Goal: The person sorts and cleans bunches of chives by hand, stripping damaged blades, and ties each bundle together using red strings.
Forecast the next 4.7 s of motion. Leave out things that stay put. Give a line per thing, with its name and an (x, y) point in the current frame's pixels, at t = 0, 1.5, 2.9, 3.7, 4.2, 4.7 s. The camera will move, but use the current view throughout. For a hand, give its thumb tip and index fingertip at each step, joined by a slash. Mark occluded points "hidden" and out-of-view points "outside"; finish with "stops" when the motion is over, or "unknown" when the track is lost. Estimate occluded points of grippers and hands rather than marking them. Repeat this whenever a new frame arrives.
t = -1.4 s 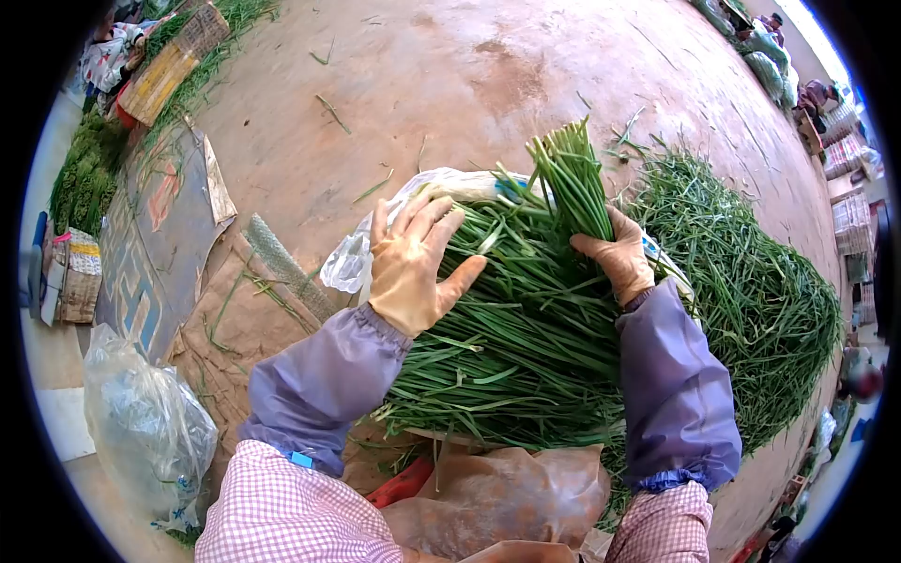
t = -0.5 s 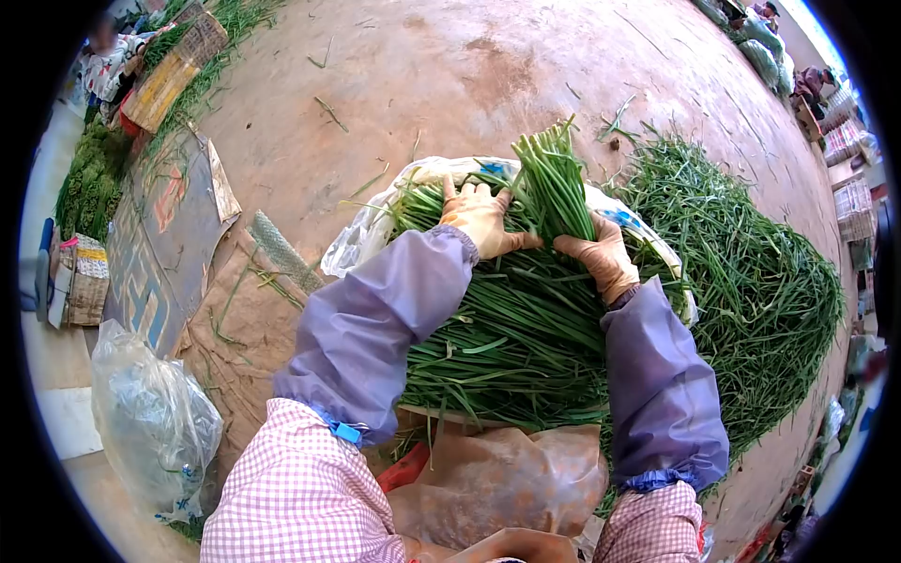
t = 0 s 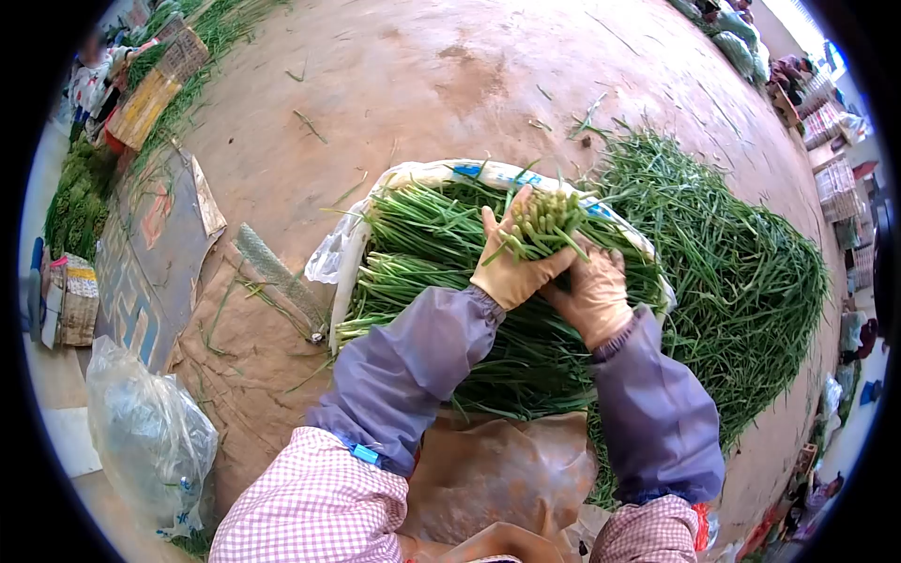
bunch of green chives: (543, 229) outside (647, 531) outside outside (548, 544)
left hand: (582, 265)/(573, 212) (625, 557)/(601, 544) outside/(601, 546) outside/(534, 558) outside/(521, 554) outside/(500, 542)
right hand: (548, 290)/(568, 236) (697, 544)/(706, 525) (680, 524)/(680, 492) outside/(653, 536) (679, 550)/(672, 545) (668, 517)/(700, 505)

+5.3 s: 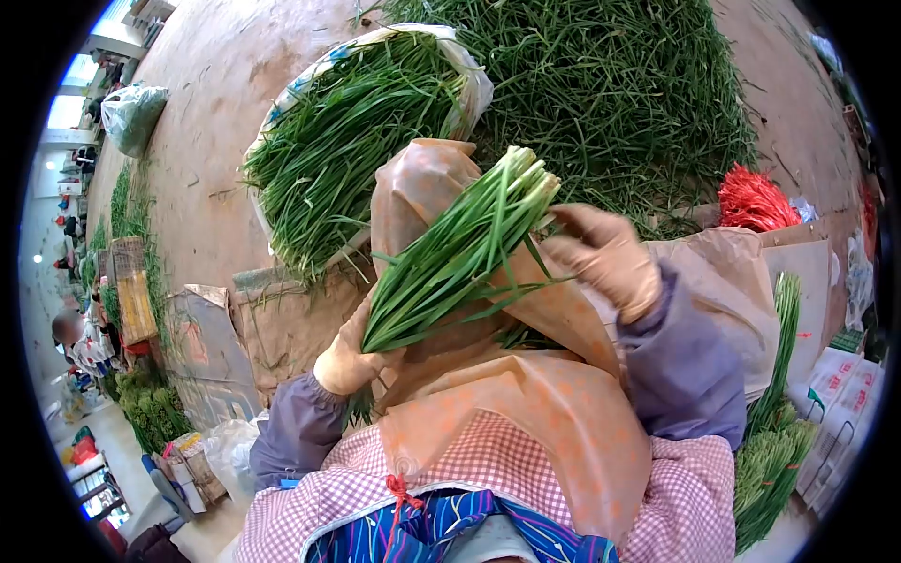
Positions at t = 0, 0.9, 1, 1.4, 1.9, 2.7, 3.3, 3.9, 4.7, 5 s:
bunch of green chives: (458, 253) (449, 267) (433, 285) (442, 284) (460, 268) (457, 266) (463, 265) (496, 303) (531, 309) (525, 305)
left hand: (401, 349)/(392, 281) (408, 357)/(392, 283) (407, 360)/(397, 281) (396, 365)/(389, 281) (408, 360)/(389, 291) (409, 367)/(397, 308) (411, 368)/(398, 307) (404, 407)/(426, 343) (541, 353)/(557, 269) (539, 344)/(551, 271)
right hand: (548, 238)/(541, 216) (551, 249)/(532, 193) (485, 306)/(445, 271) (579, 138)/(558, 145) (607, 247)/(598, 240) (536, 212)/(544, 187) (581, 273)/(539, 287) (550, 208)/(532, 185) (622, 223)/(558, 179) (628, 218)/(591, 208)

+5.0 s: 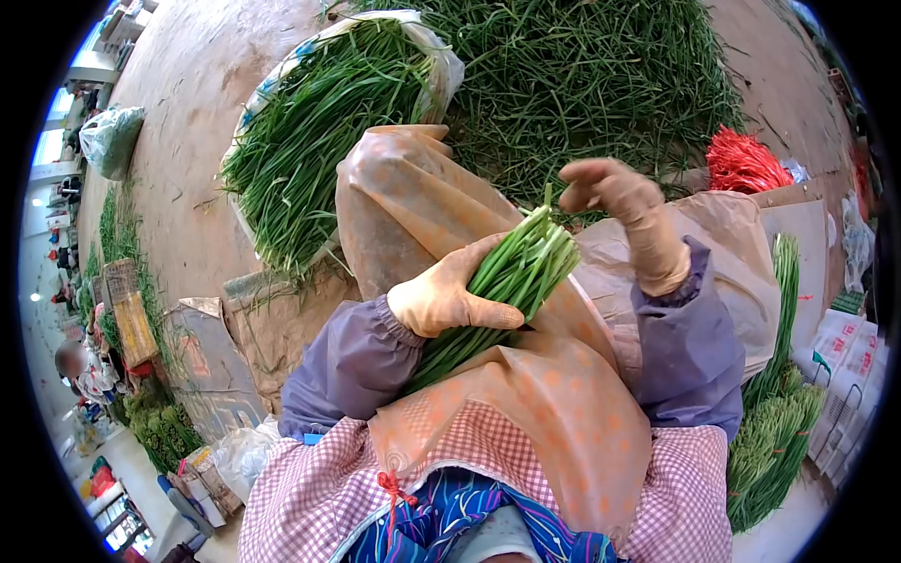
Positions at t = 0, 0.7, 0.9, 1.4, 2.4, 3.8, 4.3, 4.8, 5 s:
bunch of green chives: (507, 284) (504, 273) (505, 268) (505, 270) (546, 248) (575, 194) (629, 204) (851, 304) (782, 277)
left hand: (524, 324)/(533, 246) (524, 310)/(521, 240) (526, 305)/(520, 241) (528, 301)/(512, 233) (535, 333)/(566, 258) (623, 194)/(623, 156) (670, 143)/(649, 88) (589, 95)/(586, 86) (612, 160)/(610, 144)
right hand: (607, 182)/(568, 176) (629, 133)/(620, 127) (609, 175)/(609, 148) (537, 229)/(545, 222) (590, 138)/(591, 100) (704, 115)/(695, 94) (596, 271)/(584, 208) (839, 329)/(857, 309) (775, 307)/(797, 294)

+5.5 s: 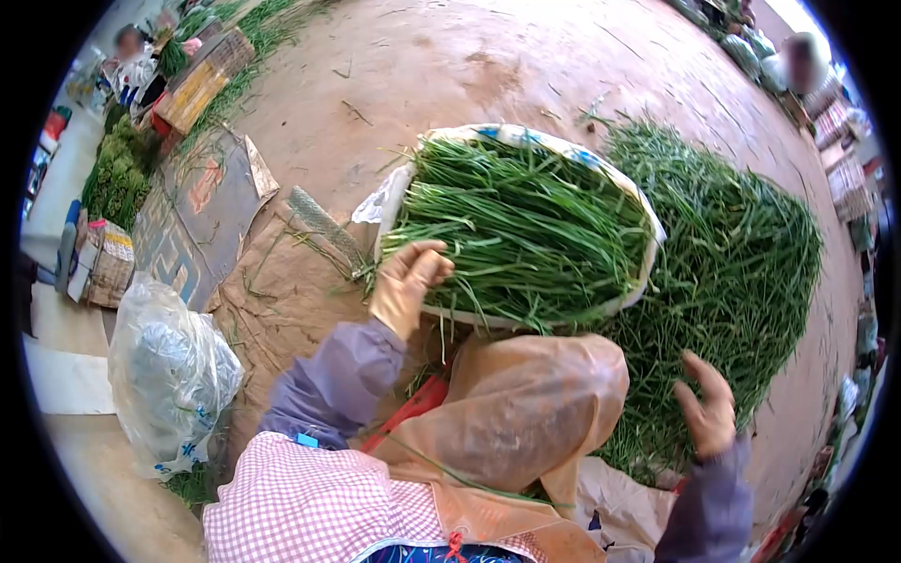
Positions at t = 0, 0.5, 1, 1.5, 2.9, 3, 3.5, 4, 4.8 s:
thick bunch of green chives: (514, 176) (450, 154) (451, 158) (513, 132) (531, 141) (533, 142) (533, 131) (563, 156) (740, 352)
left hand: (433, 252)/(442, 247) (410, 175)/(402, 163) (415, 193)/(403, 162) (410, 196)/(398, 165) (543, 180)/(521, 126) (543, 183)/(526, 127) (563, 185)/(555, 139) (521, 199)/(518, 173) (577, 172)/(574, 141)
right hand: (681, 388)/(691, 355) (462, 182)/(470, 133) (472, 187)/(471, 141) (523, 155)/(531, 122) (530, 192)/(550, 146) (532, 199)/(546, 146) (515, 156)/(543, 100) (604, 135)/(611, 119) (838, 385)/(840, 351)

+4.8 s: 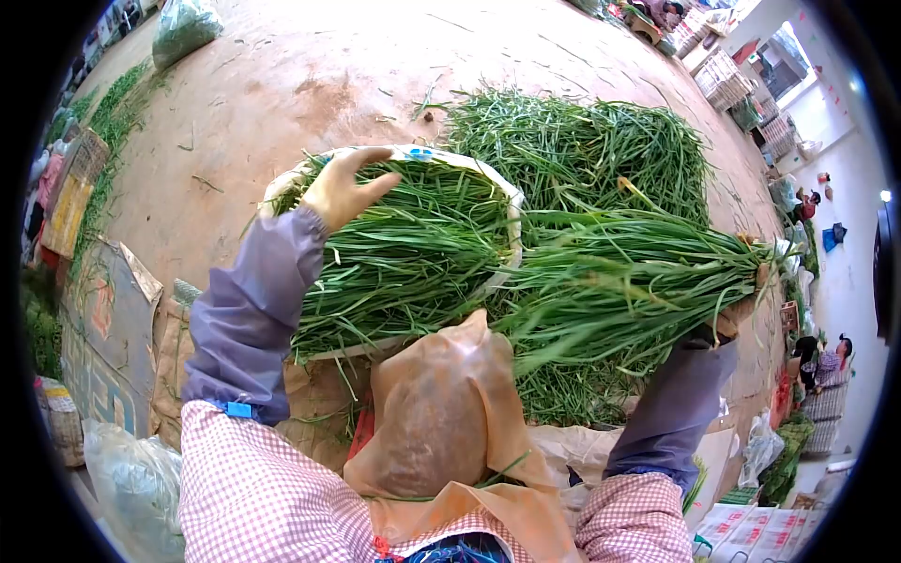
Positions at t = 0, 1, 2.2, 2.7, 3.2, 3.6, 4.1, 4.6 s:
thick bunch of green chives: (633, 281) (586, 439) (644, 360) (677, 278) (556, 375) (483, 375) (477, 389) (474, 398)
handful of loose damaged chive blades: hidden hidden hidden hidden (596, 400) (608, 324) (636, 342) (599, 317)
left hand: (395, 181)/(388, 150) (564, 499)/(584, 460) (634, 371)/(628, 370) (667, 284)/(658, 278) (492, 438)/(506, 422) (415, 452)/(439, 438) (398, 468)/(415, 461) (395, 472)/(411, 469)
right hand: (763, 269)/(751, 238) (683, 365)/(673, 350) (596, 371)/(573, 353) (607, 386)/(572, 358) (601, 358)/(573, 334) (577, 326)/(576, 319) (626, 335)/(614, 330) (597, 331)/(598, 325)

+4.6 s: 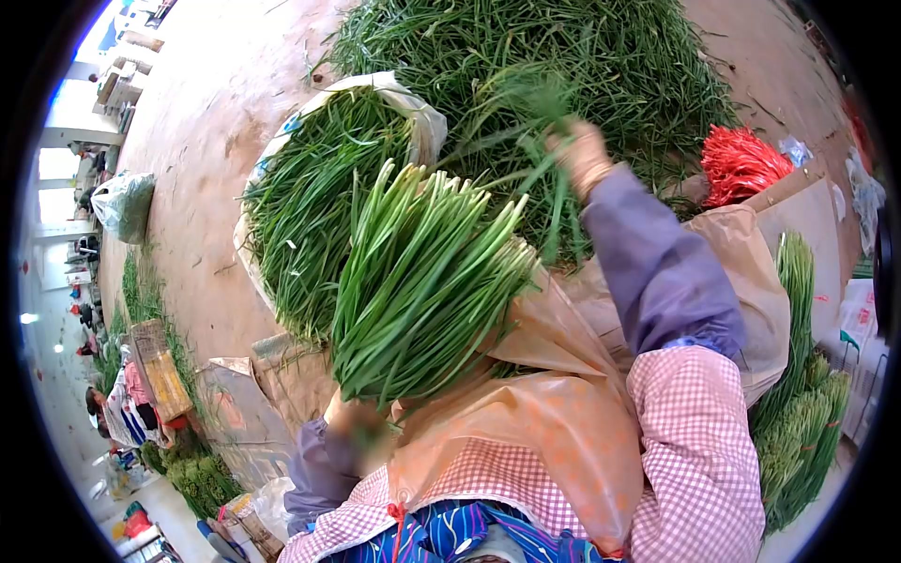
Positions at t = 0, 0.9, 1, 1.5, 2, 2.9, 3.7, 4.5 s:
thick bunch of green chives: (420, 289) (419, 282) (421, 280) (418, 287) (431, 280) (445, 290) (453, 308) (419, 332)
handful of loose damaged chive blades: (538, 115) (575, 199) (547, 238) (530, 225) (522, 162) (522, 146) (621, 73) hidden
left hand: (366, 397)/(385, 388) (378, 394)/(393, 393) (381, 396)/(397, 395) (378, 398)/(400, 391) (390, 405)/(402, 383) (387, 383)/(400, 367) (377, 400)/(399, 383) (388, 413)/(410, 386)
right hand: (547, 131)/(545, 124) (559, 228)/(555, 225) (517, 284)/(514, 265) (501, 282)/(490, 257) (498, 209)/(483, 192) (508, 180)/(501, 183) (616, 94)/(617, 118) (446, 325)/(435, 289)

